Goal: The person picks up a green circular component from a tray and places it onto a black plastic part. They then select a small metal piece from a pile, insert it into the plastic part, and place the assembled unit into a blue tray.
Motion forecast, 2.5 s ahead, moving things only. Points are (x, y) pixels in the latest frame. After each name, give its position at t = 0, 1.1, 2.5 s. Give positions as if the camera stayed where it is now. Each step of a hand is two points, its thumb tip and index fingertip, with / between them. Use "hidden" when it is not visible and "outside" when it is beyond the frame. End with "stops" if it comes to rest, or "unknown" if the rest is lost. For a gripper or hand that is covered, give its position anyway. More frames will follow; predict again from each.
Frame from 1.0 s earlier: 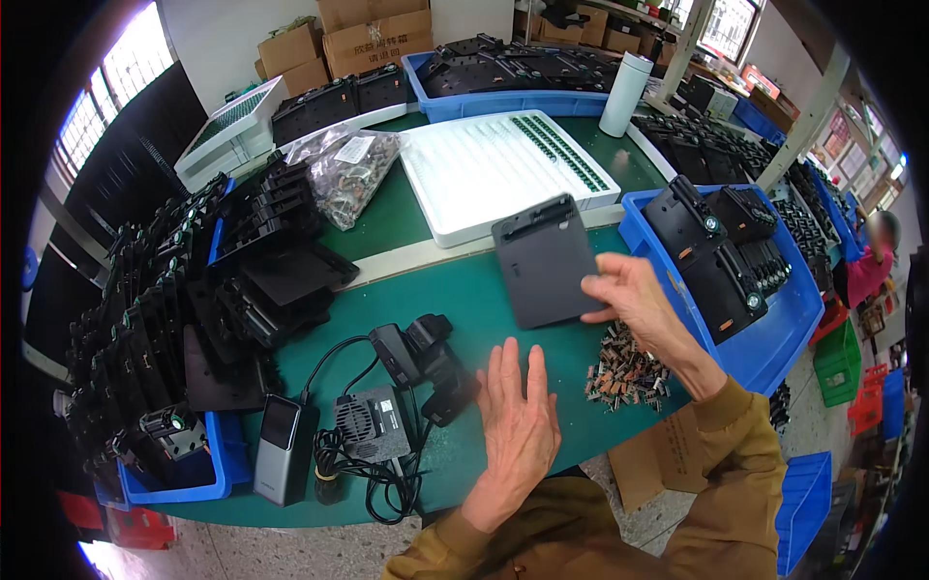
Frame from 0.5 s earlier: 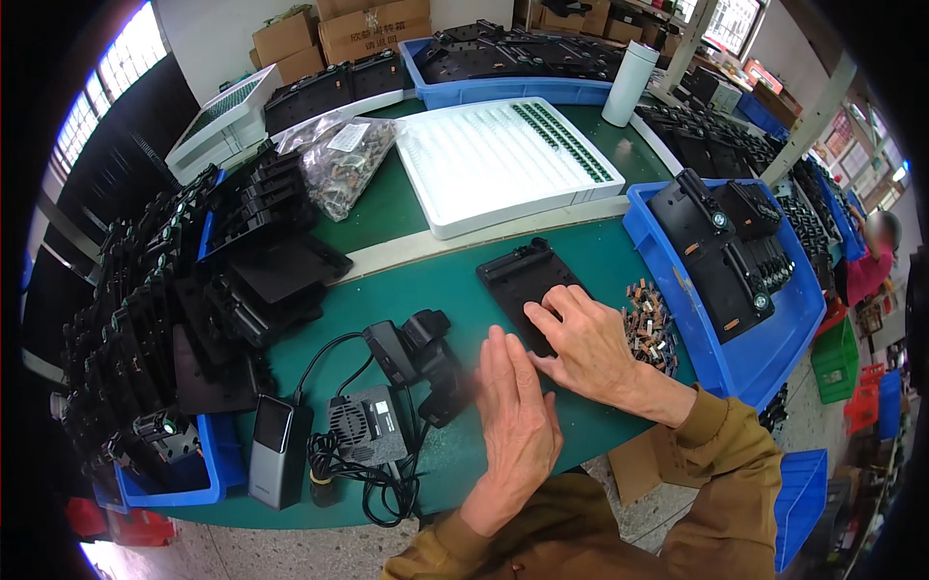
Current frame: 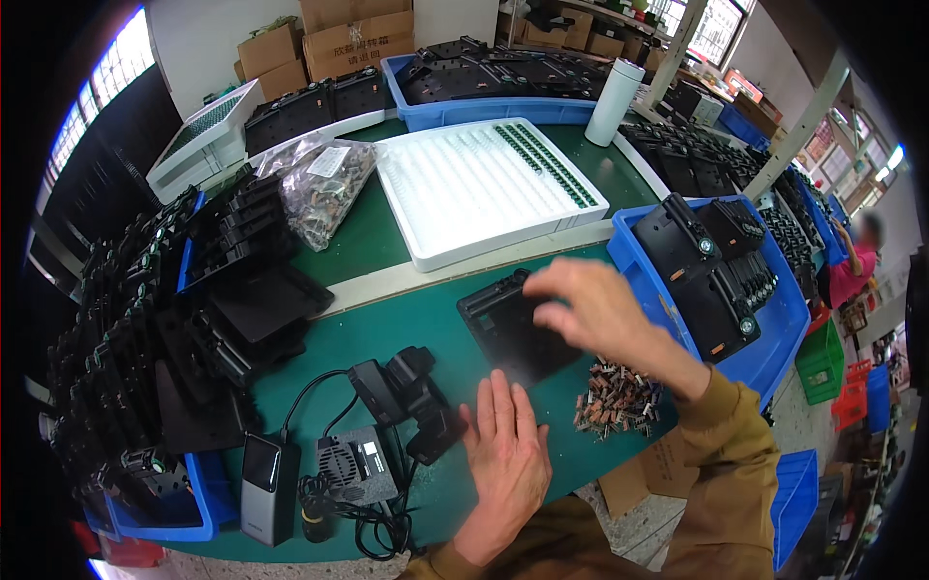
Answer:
small green circular component: hidden (540, 166) (531, 264)
left hand: (535, 434)/(513, 388) (544, 452)/(519, 406) unknown
right hand: (539, 313)/(534, 288) (546, 168)/(546, 163) (537, 271)/(532, 257)

